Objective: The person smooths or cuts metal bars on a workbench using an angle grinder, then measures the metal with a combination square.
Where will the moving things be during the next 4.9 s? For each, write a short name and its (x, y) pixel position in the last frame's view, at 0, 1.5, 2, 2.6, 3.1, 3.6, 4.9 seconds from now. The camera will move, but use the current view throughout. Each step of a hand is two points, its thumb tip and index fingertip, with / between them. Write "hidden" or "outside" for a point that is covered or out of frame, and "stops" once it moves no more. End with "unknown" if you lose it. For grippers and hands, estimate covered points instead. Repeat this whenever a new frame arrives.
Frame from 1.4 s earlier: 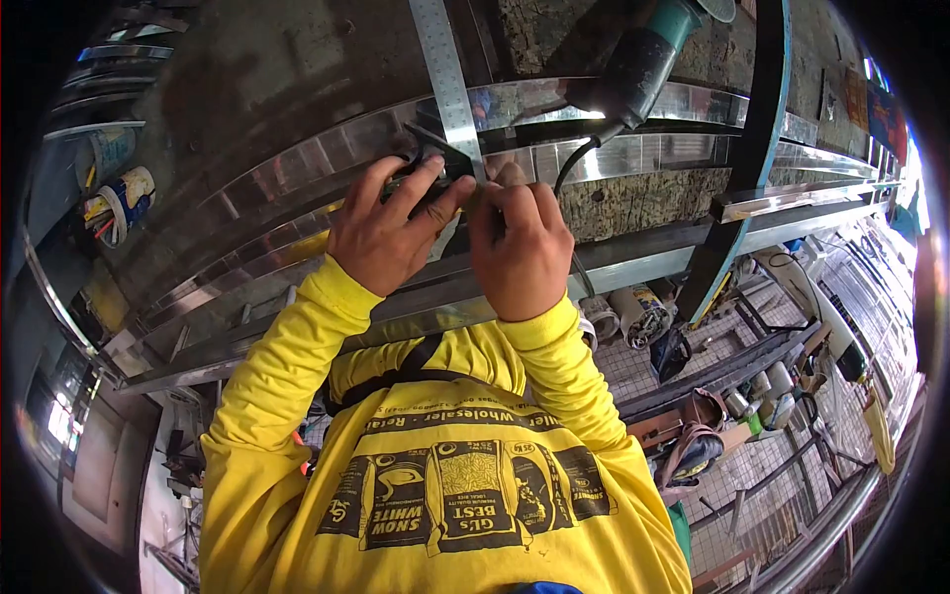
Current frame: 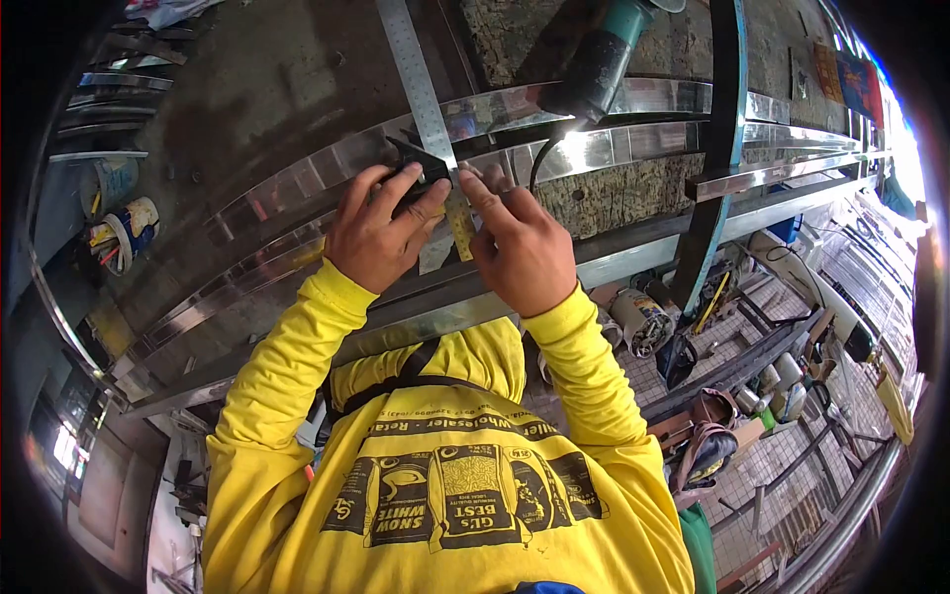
small metal marking blade: hidden hidden hidden hidden hidden (505, 244) (468, 174)
left hand: (424, 218)/(445, 185) (379, 251)/(338, 236) (394, 222)/(342, 152) (426, 217)/(447, 179) (424, 208)/(449, 181) stops
right hand: (490, 227)/(471, 181) (460, 246)/(464, 259) (461, 235)/(466, 247) (505, 245)/(511, 245) (530, 245)/(517, 215) (509, 255)/(511, 240) (465, 192)/(474, 176)

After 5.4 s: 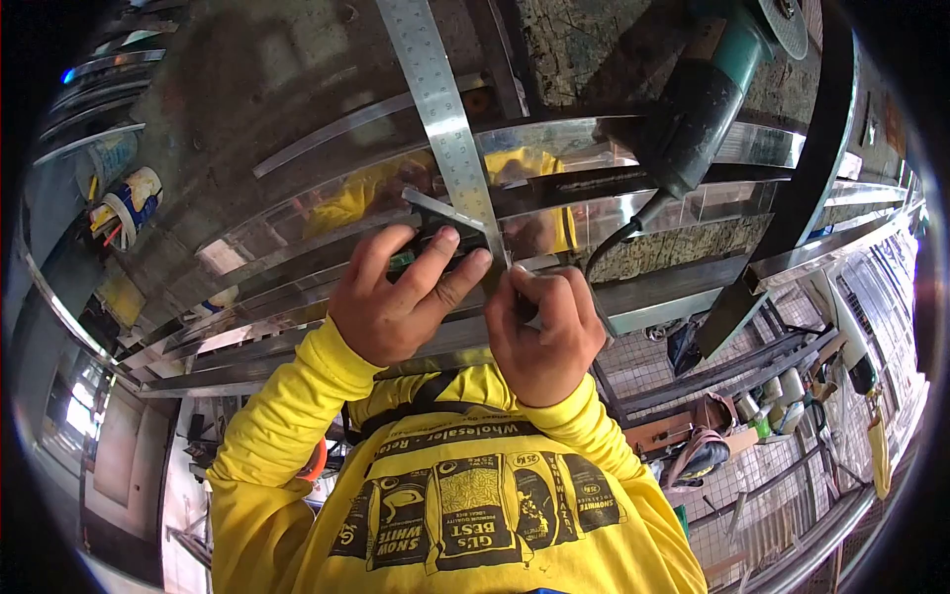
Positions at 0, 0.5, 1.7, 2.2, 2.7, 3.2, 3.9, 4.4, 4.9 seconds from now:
small metal marking blade: (509, 261) (508, 257) hidden hidden hidden hidden (539, 321) hidden hidden
left hand: (445, 280)/(479, 256) (444, 280)/(479, 254) (449, 285)/(472, 257) (390, 291)/(350, 249) (414, 290)/(348, 222) (437, 285)/(469, 256) (437, 280)/(477, 255) stops
right hand: (503, 285)/(516, 279) (504, 277)/(520, 275) (564, 336)/(556, 340) (487, 304)/(485, 312) (478, 303)/(478, 313) (511, 307)/(508, 311) (538, 339)/(530, 316) (482, 467)/(469, 458) (488, 476)/(480, 461)

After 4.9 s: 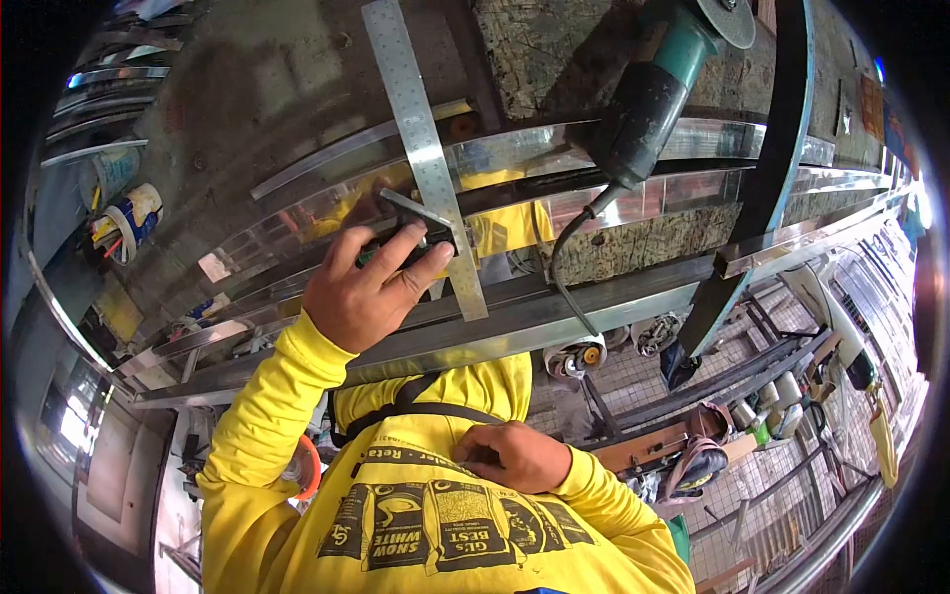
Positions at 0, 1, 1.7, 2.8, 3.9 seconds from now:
combination square: (430, 171) (435, 173) (434, 174) (436, 173) (438, 201)
small metal marking blade: hidden (482, 266) (473, 249) (467, 242) (497, 304)
right hand: (469, 470)/(462, 456) (484, 289)/(492, 275) (472, 266)/(475, 258) (470, 269)/(475, 252) (511, 303)/(519, 291)

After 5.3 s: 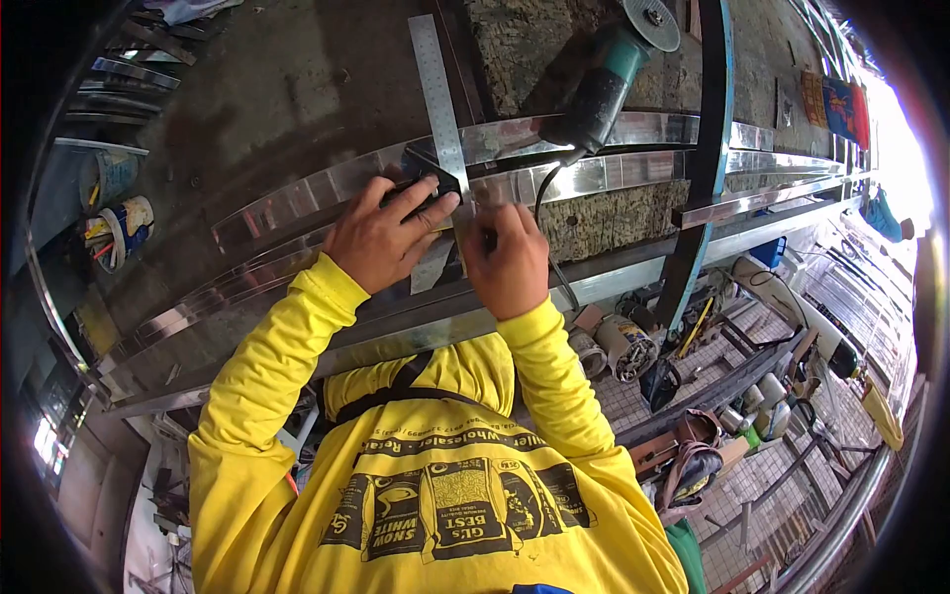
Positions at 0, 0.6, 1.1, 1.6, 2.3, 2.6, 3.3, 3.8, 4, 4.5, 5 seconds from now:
combination square: (447, 144) (443, 153) (445, 161) (428, 173) (445, 152) (453, 152) (460, 155) (462, 155) (462, 151) stops
small metal marking blade: hidden hidden hidden hidden hidden hidden hidden (506, 249) (502, 221) (491, 215) (490, 209)
left hand: (425, 235)/(453, 200) (426, 236)/(446, 199) (423, 233)/(440, 188) (379, 252)/(333, 236) (427, 243)/(411, 193) (440, 233)/(463, 197) stops
right hand: (473, 228)/(482, 223) (499, 296)/(489, 271) (460, 256)/(459, 272) (440, 266)/(435, 282) (459, 251)/(451, 270) (468, 252)/(457, 270) (527, 278)/(528, 270) (515, 253)/(511, 237) (505, 233)/(510, 218) (497, 232)/(500, 222) (496, 220)/(495, 211)

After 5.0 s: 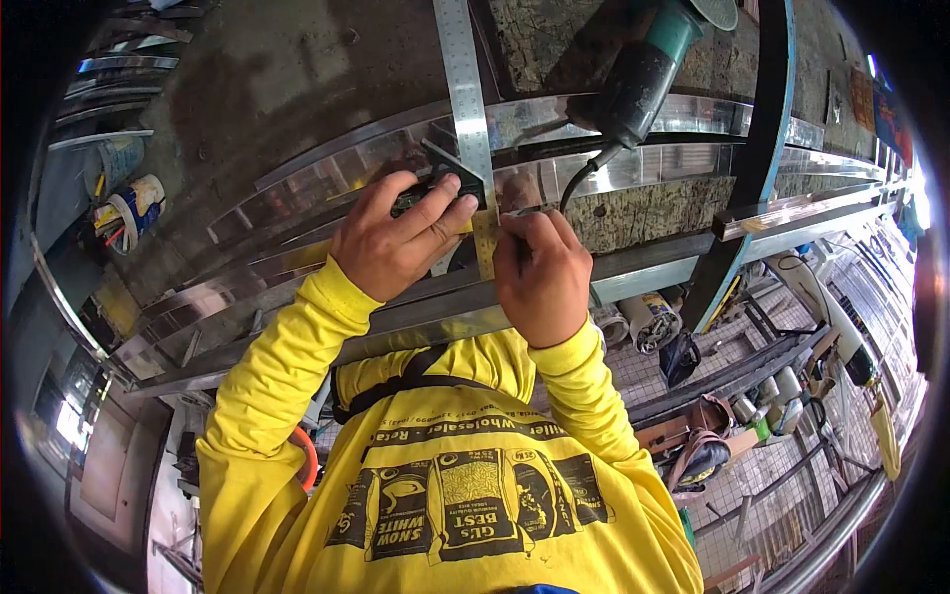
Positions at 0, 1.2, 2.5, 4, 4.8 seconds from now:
combination square: (472, 137) (471, 139) (487, 278) (802, 222) (850, 155)
teal angle grinder: (653, 65) (653, 65) (653, 65) (653, 65) (686, 35)
shorter stainless steel tube: (522, 119) (522, 119) (522, 119) (463, 130) (412, 213)
small metal marking blade: (502, 215) (515, 236) hidden hidden hidden
left hand: (447, 235)/(470, 203) (449, 235)/(466, 201) (446, 233)/(445, 216) (372, 149)/(339, 111) (407, 302)/(329, 260)
right hand: (509, 228)/(507, 219) (512, 262)/(513, 252) (562, 332)/(522, 337) (804, 203)/(789, 191) (693, 50)/(703, 70)

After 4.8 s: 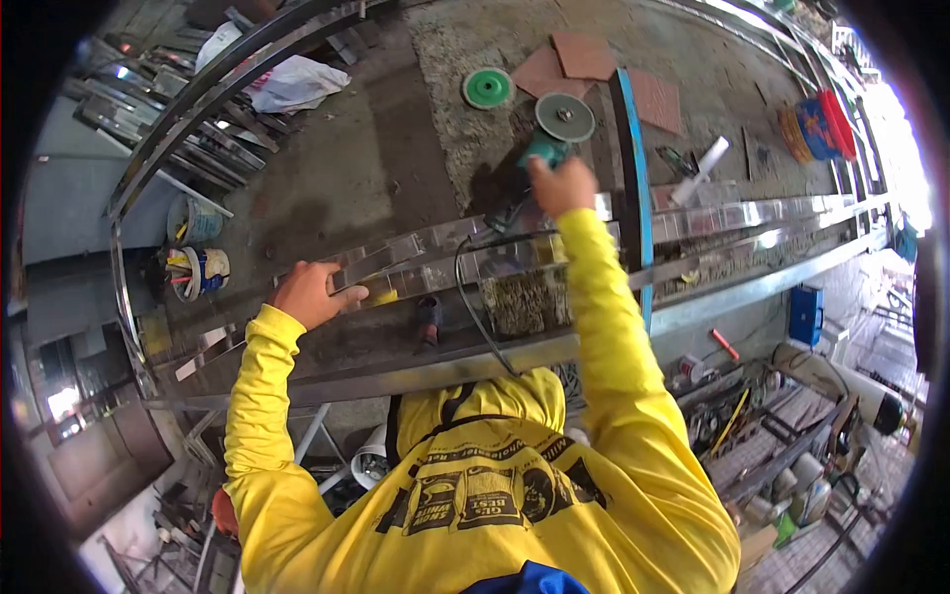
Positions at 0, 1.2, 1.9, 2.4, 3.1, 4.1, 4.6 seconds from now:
teal angle grinder: (546, 154) (489, 509) (487, 504) (500, 496) (489, 487) stops
shorter stainless steel tube: (378, 258) (413, 302) (427, 308) (427, 308) (417, 319) stops
left hand: (366, 294)/(339, 278) (464, 385)/(464, 345) (424, 523)/(446, 492) (458, 476)/(474, 440) (471, 389)/(480, 341) stops
right hand: (530, 161)/(560, 172) (479, 530)/(492, 511) (488, 545)/(496, 511) (522, 527)/(505, 493) (510, 499)/(526, 471) (507, 486)/(526, 466) (508, 486)/(526, 466)

